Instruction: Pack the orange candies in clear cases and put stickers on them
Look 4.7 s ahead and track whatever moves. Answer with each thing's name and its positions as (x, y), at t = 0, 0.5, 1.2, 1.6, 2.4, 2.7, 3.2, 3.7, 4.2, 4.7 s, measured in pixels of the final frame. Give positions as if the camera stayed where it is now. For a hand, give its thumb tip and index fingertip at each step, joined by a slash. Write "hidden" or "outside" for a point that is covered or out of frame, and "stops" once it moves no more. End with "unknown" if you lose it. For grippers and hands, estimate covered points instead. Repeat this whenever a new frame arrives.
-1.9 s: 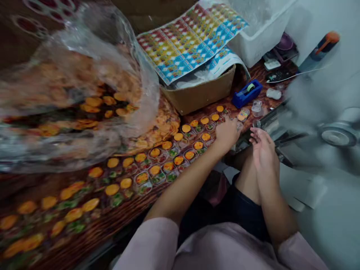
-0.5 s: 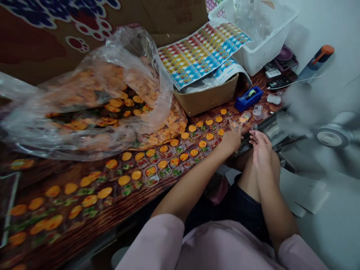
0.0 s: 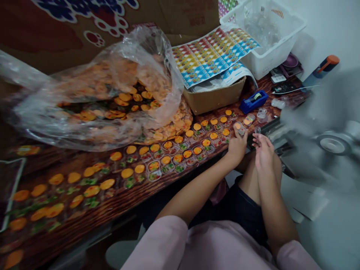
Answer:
clear plastic lid: (258, 131) (256, 131) (254, 130) (253, 130) (256, 132) (243, 133) hidden hidden hidden hidden
left hand: (243, 141)/(246, 129) (242, 139)/(244, 127) (242, 139)/(245, 126) (243, 135)/(245, 126) (244, 128)/(246, 117) (221, 168)/(225, 160) (214, 174)/(213, 179) stops
right hand: (260, 135)/(258, 136) (258, 136)/(256, 135) (256, 135)/(254, 134) (256, 135)/(253, 135) (256, 135)/(254, 134) (247, 136)/(243, 139) (232, 128)/(230, 137) (232, 129)/(235, 126) (226, 134)/(226, 133) (225, 136)/(226, 133)

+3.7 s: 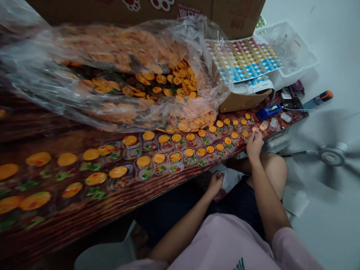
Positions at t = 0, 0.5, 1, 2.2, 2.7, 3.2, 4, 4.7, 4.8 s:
clear case with orange candy: (246, 136) (246, 136) (245, 135) (246, 135) (245, 137) (245, 136) (255, 162) (256, 190) (252, 194)
left hand: (225, 173)/(221, 177) (225, 173)/(222, 177) (227, 172)/(223, 177) (229, 173)/(226, 178) (230, 173)/(227, 177) (229, 172)/(227, 177) (233, 178)/(238, 175) (249, 195)/(248, 194) (251, 199)/(250, 193)
right hand: (253, 133)/(253, 131) (246, 136)/(244, 135) (243, 138)/(243, 135) (240, 144)/(242, 132) (238, 144)/(242, 131) (241, 144)/(240, 132) (262, 158)/(260, 161) (260, 192)/(257, 190) (258, 196)/(256, 194)

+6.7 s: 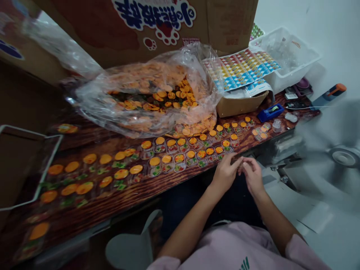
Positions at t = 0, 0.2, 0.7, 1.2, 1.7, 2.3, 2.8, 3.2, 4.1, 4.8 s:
clear case with orange candy: (235, 140) (235, 140) (235, 140) (244, 143) (241, 144) (242, 144) (245, 139) (246, 139) (247, 141) (249, 142)
clear plastic lid: (238, 161) (247, 156) (255, 138) hidden hidden hidden hidden hidden hidden hidden
left hand: (237, 164)/(243, 157) (237, 151)/(234, 142) (242, 144)/(239, 138) (241, 148)/(245, 139) (239, 149)/(241, 144) (237, 149)/(238, 143) (241, 145)/(238, 132) (245, 143)/(242, 130) (243, 143)/(245, 139) (246, 145)/(248, 138)
right hand: (244, 163)/(243, 162) (253, 150)/(254, 149) (250, 139)/(252, 133) (248, 136)/(244, 136) (244, 139)/(242, 137) (248, 142)/(247, 140) (251, 136)/(252, 136) (266, 138)/(269, 137) (252, 138)/(250, 140) (253, 143)/(250, 141)

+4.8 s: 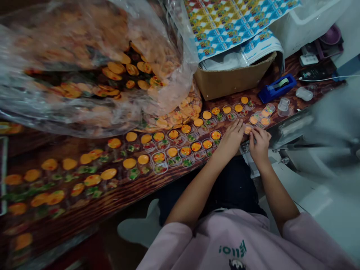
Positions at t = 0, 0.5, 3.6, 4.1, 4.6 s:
clear case with orange candy: (254, 121) (254, 121) (251, 120) (248, 127) (252, 128)
clear case with orange and green candy: (22, 248) (22, 248) outside hidden hidden
left hand: (243, 135)/(246, 125) (248, 152)/(251, 129) (24, 251)/(3, 260) unknown
right hand: (251, 133)/(248, 130) (256, 138)/(251, 134) (248, 123)/(257, 121) (248, 133)/(254, 131) (246, 135)/(254, 137)

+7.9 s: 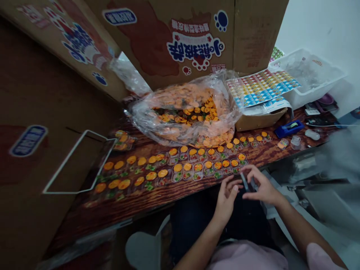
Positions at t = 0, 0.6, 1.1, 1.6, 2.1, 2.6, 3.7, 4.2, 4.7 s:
clear case with orange candy: (242, 160) (243, 159) (246, 156) (247, 155) (258, 159) (259, 158) (140, 139) (141, 135) hidden
left hand: (236, 185)/(234, 177) (235, 173)/(237, 168) (243, 167)/(248, 160) (246, 158)/(250, 157) (257, 169)/(258, 158) (260, 171)/(260, 159) (183, 209)/(180, 201) (173, 212)/(168, 205) (77, 170)/(80, 160)
right hand: (242, 196)/(249, 184) (241, 171)/(238, 162) (252, 166)/(245, 161) (253, 166)/(247, 164) (260, 169)/(255, 162) (260, 162)/(258, 158) (132, 142)/(148, 144) (138, 136)/(149, 138) (97, 125)/(101, 123)

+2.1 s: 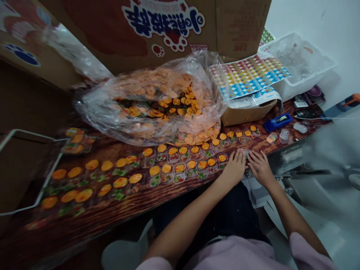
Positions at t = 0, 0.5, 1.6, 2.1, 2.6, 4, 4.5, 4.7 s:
clear case with orange candy: (246, 155) (248, 154) (92, 141) (98, 134) hidden hidden hidden hidden
left hand: (245, 166)/(247, 154) (249, 168)/(248, 155) (164, 215)/(159, 207) (152, 220)/(144, 214) outside (31, 168)/(25, 153) (5, 173)/outside outside
right hand: (248, 165)/(244, 158) (249, 158)/(247, 154) (85, 143)/(111, 144) (97, 135)/(115, 136) (24, 121)/(34, 118) (52, 124)/(56, 105) (74, 124)/(71, 115) (69, 116)/(75, 112)

